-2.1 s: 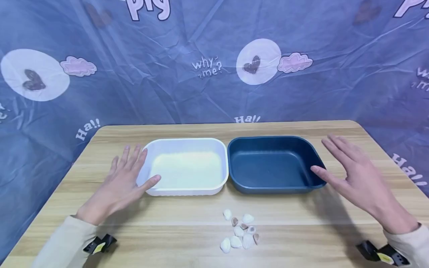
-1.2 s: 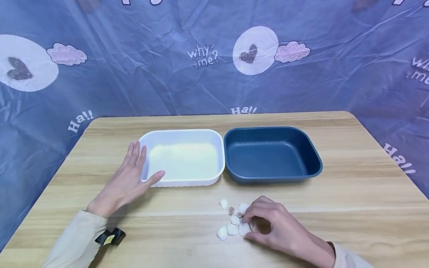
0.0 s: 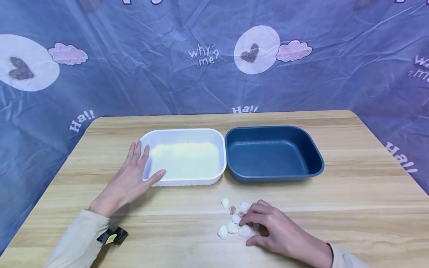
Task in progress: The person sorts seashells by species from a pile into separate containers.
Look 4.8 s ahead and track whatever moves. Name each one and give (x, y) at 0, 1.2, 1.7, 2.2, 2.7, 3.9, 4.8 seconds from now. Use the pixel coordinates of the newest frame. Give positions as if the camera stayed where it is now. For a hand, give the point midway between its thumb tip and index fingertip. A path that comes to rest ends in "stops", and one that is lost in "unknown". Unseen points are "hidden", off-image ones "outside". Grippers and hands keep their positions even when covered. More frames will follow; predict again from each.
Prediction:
white ribbed clam shell: (245, 231) (246, 240) (231, 219) (200, 181) (189, 168) (192, 170) (192, 170)
right hand: (246, 237) (248, 249) (234, 225) (202, 186) (191, 171) (228, 176) (246, 213)

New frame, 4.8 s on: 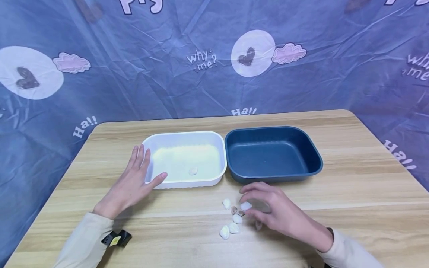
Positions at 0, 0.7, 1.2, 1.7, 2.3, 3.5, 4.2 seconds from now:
white ribbed clam shell: (233, 228) (233, 228) (235, 229) (229, 219) (216, 182) hidden hidden
right hand: (247, 211) (238, 234) (239, 236) (234, 226) (220, 186) (200, 164) (207, 165)

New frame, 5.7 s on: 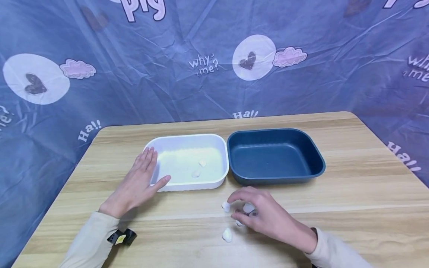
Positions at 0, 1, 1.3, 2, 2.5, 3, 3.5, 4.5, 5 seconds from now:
white ribbed clam shell: (227, 234) (227, 234) (227, 234) (227, 237) (216, 203) (185, 166) (182, 167) (183, 171) (183, 171)
right hand: (234, 214) (232, 238) (232, 241) (231, 244) (219, 208) (188, 168) (184, 169) (185, 172) (210, 164)

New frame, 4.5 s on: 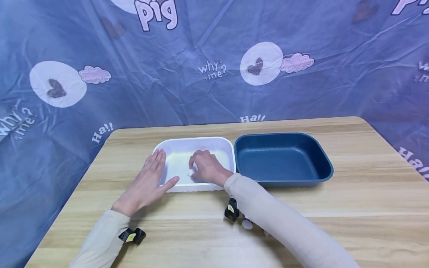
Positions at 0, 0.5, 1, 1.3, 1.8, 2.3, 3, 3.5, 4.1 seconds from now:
right hand: (194, 173) (219, 165) (246, 209) (253, 225) (251, 230) stops

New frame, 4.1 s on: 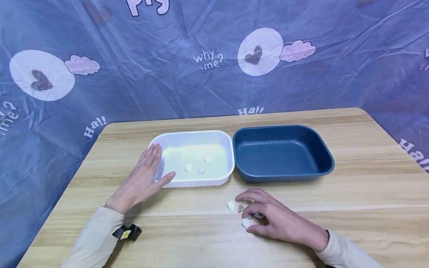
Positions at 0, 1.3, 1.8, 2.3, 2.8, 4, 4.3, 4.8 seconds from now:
white ribbed clam shell: (247, 223) (201, 176) (196, 166) hidden hidden (194, 162) stops
right hand: (250, 229) (203, 179) (199, 169) (203, 166) (197, 163) (224, 182) (233, 202) (236, 211)

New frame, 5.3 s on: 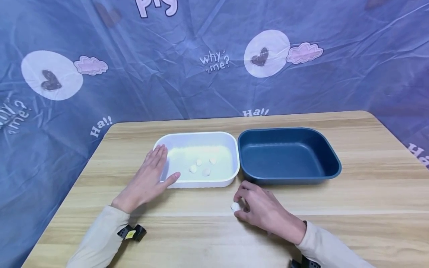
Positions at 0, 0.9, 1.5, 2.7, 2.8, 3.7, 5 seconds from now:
small white clam shell: (236, 207) (234, 214) (233, 214) (231, 218) (231, 218) (213, 198) (205, 181)
right hand: (240, 211) (238, 218) (237, 218) (235, 223) (235, 223) (216, 201) (209, 185)

